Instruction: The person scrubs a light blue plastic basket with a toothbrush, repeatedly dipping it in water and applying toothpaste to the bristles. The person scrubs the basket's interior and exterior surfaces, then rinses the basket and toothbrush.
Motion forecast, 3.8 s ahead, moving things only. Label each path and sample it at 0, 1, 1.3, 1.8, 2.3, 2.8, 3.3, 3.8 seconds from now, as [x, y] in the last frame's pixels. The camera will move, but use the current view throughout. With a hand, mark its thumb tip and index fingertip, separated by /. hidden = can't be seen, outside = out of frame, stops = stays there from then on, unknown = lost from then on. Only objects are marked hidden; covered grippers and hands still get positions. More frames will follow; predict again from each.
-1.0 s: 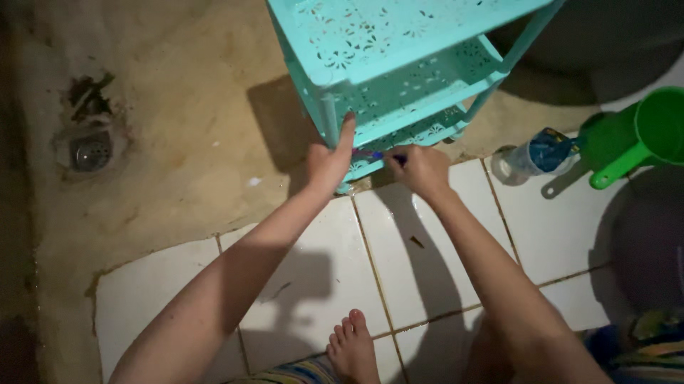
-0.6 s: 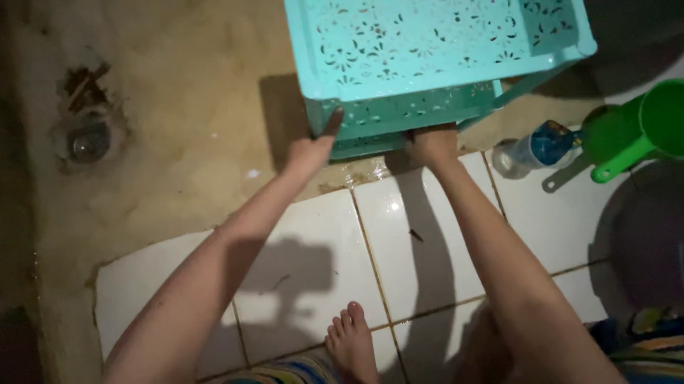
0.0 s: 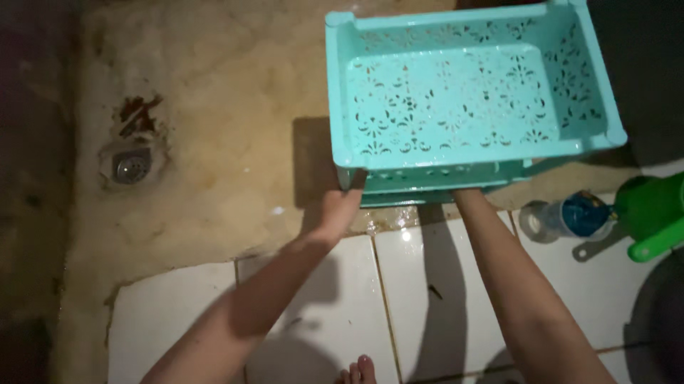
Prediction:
light blue tiered plastic basket rack: [462, 109] [429, 108] [432, 123] [433, 123] [428, 122] [428, 123] [430, 118] [432, 117]
pink and blue toothbrush: hidden [436, 158] [426, 168] [408, 178] [474, 196] [458, 219] [490, 201] [504, 202]
left hand: [360, 184]/[354, 197] [371, 141]/[353, 129] [376, 143]/[345, 130] [378, 144]/[343, 133] [370, 130]/[336, 120] [374, 135]/[339, 121] [374, 140]/[340, 130] [374, 134]/[338, 123]
right hand: [425, 152]/[432, 135] [451, 161]/[448, 160] [445, 175]/[440, 165] [427, 182]/[424, 175] [478, 213]/[477, 207] [460, 238]/[460, 233] [502, 222]/[498, 218] [507, 217]/[506, 213]

